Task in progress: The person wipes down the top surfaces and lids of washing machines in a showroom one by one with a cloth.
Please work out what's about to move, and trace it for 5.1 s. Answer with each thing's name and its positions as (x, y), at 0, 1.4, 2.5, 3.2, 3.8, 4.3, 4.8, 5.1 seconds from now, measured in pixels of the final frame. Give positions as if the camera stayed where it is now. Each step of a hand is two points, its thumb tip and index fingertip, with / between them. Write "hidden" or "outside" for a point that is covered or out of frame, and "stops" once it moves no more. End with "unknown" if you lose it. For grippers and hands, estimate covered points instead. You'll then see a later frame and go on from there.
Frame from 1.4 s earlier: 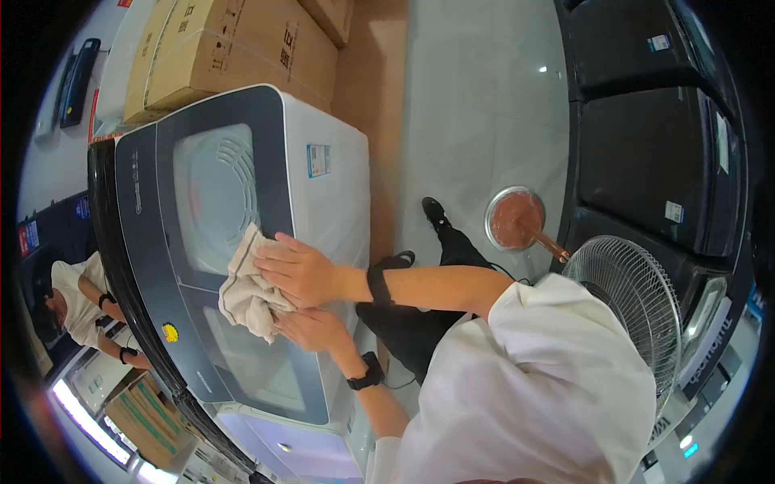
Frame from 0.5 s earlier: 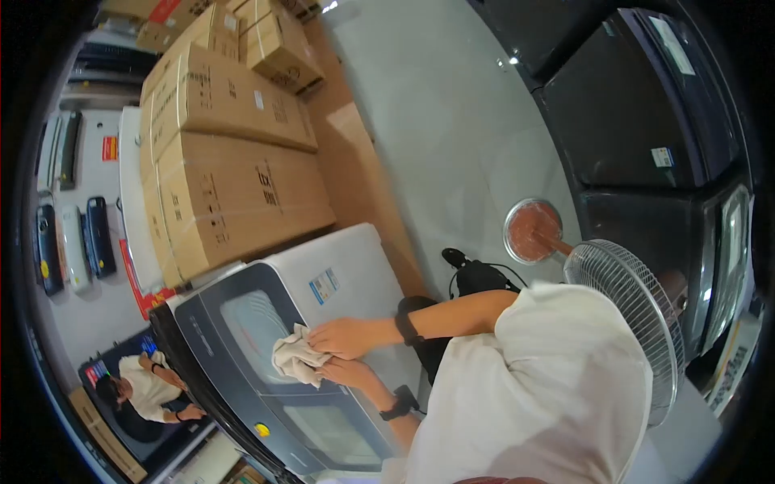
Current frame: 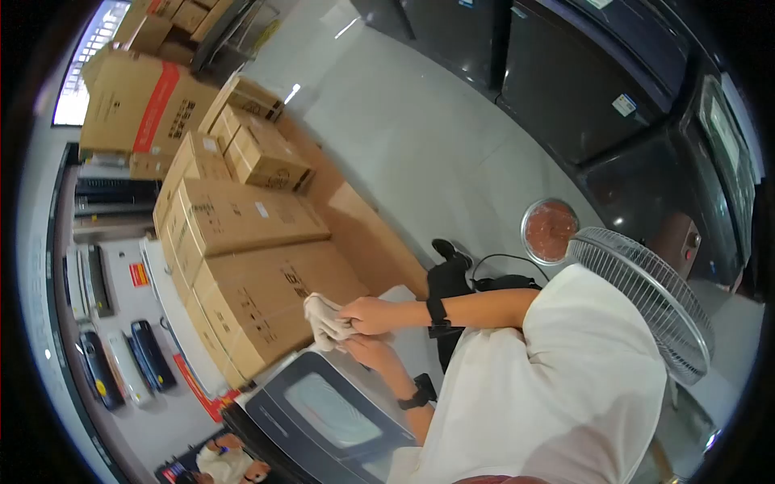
beige cleaning cloth: (326, 322) outside outside outside outside outside outside outside
left hand: (352, 334)/(343, 326) outside outside outside outside outside outside outside
right hand: (351, 324)/(342, 324) outside outside outside outside outside outside outside

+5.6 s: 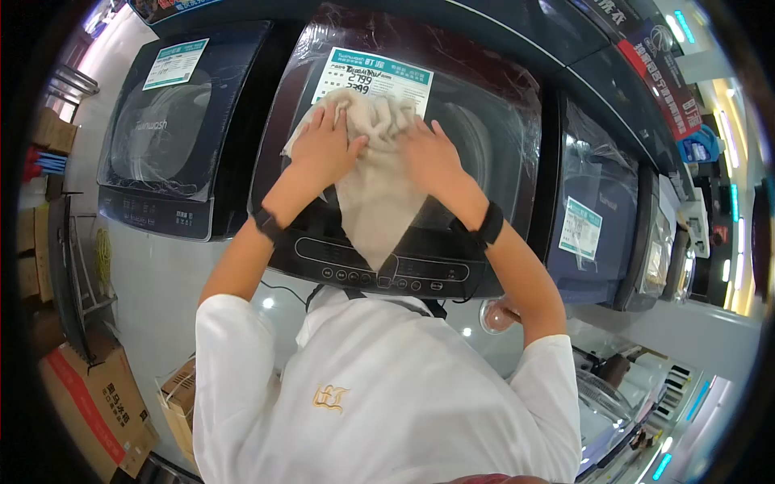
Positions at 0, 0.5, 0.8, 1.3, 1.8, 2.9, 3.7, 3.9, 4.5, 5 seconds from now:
beige cleaning cloth: (373, 163) (367, 151) (378, 113) (372, 73) (377, 61) (493, 118) (440, 214) (433, 219) (420, 239) (411, 229)
left hand: (360, 142)/(339, 110) (349, 150)/(326, 112) (352, 98)/(336, 66) (360, 42)/(336, 20) (361, 34)/(338, 13) (504, 95)/(497, 62) (426, 228)/(438, 188) (417, 219)/(426, 181) (396, 248)/(394, 203) (413, 259)/(403, 216)
right hand: (407, 154)/(402, 140) (426, 162)/(421, 145) (421, 90)/(420, 74) (407, 55)/(413, 38) (418, 54)/(423, 38) (523, 104)/(528, 96) (461, 250)/(463, 236) (464, 239)/(463, 223) (478, 252)/(484, 230) (459, 257)/(467, 232)

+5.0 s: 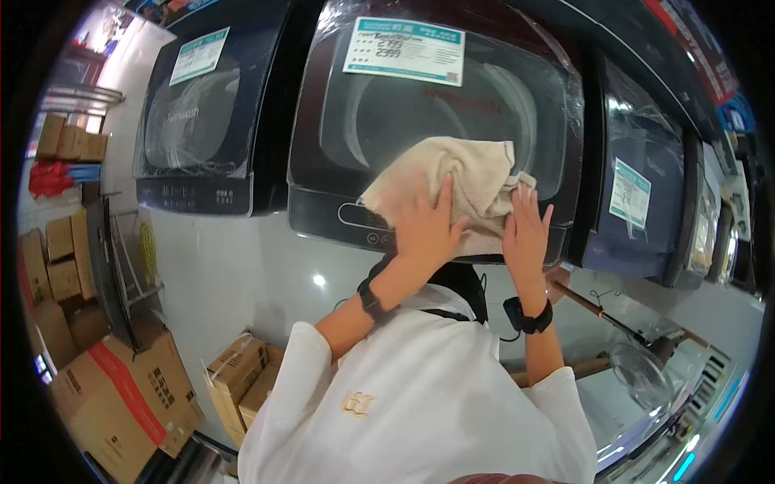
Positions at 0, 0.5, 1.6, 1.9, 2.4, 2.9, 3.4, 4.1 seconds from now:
beige cleaning cloth: (458, 190) (447, 177) (174, 175) (170, 160) (171, 158) (174, 147) (179, 146) (229, 164)
left hand: (461, 221)/(448, 176) (449, 216)/(431, 182) (169, 181)/(161, 167) (163, 158)/(157, 144) (172, 169)/(160, 155) (173, 154)/(163, 138) (175, 154)/(163, 138) (236, 205)/(241, 178)
right hand: (508, 219)/(515, 192) (469, 216)/(477, 186) (192, 185)/(187, 168) (191, 149)/(186, 132) (194, 166)/(185, 146) (189, 162)/(182, 145) (189, 144)/(185, 125) (221, 206)/(214, 180)

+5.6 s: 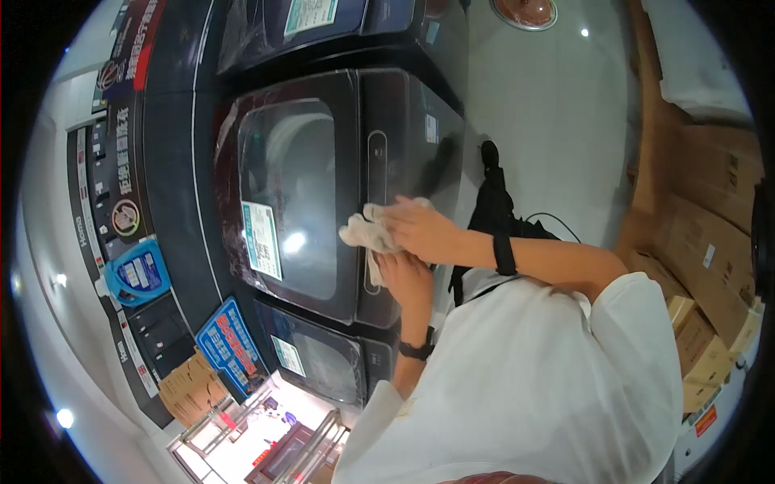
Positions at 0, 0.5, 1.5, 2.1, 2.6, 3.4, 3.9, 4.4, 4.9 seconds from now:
beige cleaning cloth: (375, 232) (383, 132) outside outside outside hidden hidden hidden hidden
left hand: (414, 253)/(396, 237) (423, 158)/(408, 137) outside outside outside unknown
right hand: (403, 244)/(391, 232) (422, 148)/(407, 133) outside outside outside unknown

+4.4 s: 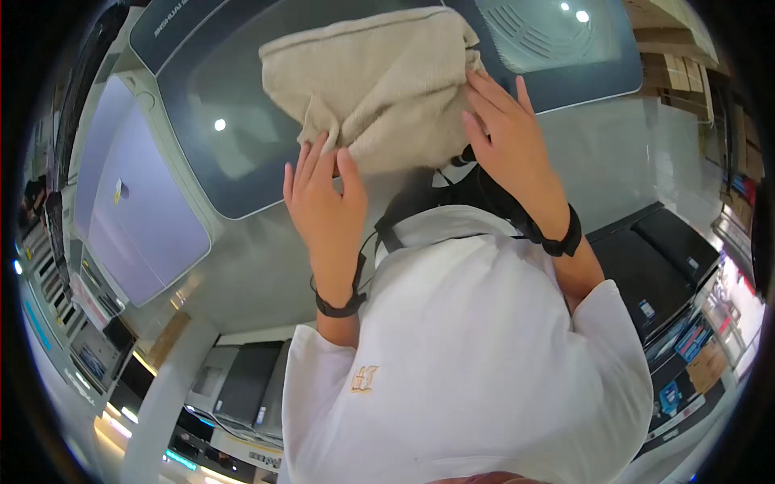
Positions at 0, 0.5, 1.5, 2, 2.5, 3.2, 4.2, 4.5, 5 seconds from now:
beige cleaning cloth: (378, 87) (383, 102) (393, 111) (412, 116) (382, 109) (387, 109) (412, 123) (416, 106) (413, 87)
left hand: (347, 153)/(340, 151) (388, 161)/(363, 126) (411, 184)/(375, 149) (418, 188)/(411, 155) (382, 147)/(358, 113) (347, 183)/(292, 175) (372, 220)/(371, 223) (376, 206)/(349, 176) (364, 94)/(334, 59)
right hand: (473, 117)/(466, 87) (433, 129)/(424, 93) (440, 109)/(427, 74) (466, 141)/(453, 110) (416, 132)/(392, 101) (433, 121)/(415, 81) (444, 114)/(432, 74) (448, 107)/(450, 64) (452, 79)/(459, 37)

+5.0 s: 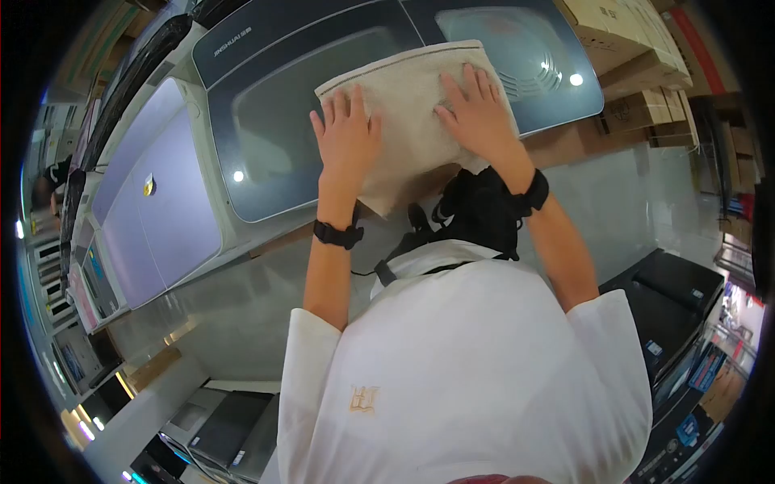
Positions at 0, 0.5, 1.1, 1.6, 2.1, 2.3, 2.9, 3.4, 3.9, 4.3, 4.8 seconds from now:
beige cleaning cloth: (414, 119) (417, 106) (407, 113) (380, 80) (375, 110) (329, 125) (281, 154) (275, 169) (275, 161) (335, 110) (494, 83)
left hand: (377, 123)/(357, 93) (399, 136)/(383, 108) (399, 140)/(377, 109) (361, 63)/(342, 41) (354, 145)/(332, 110) (295, 152)/(268, 126) (254, 178)/(219, 174) (258, 175)/(223, 173) (256, 152)/(227, 143) (358, 169)/(331, 139) (481, 115)/(482, 72)
right hand: (444, 114)/(448, 79) (448, 100)/(452, 64) (433, 118)/(427, 99) (663, 450)/(683, 459) unknown

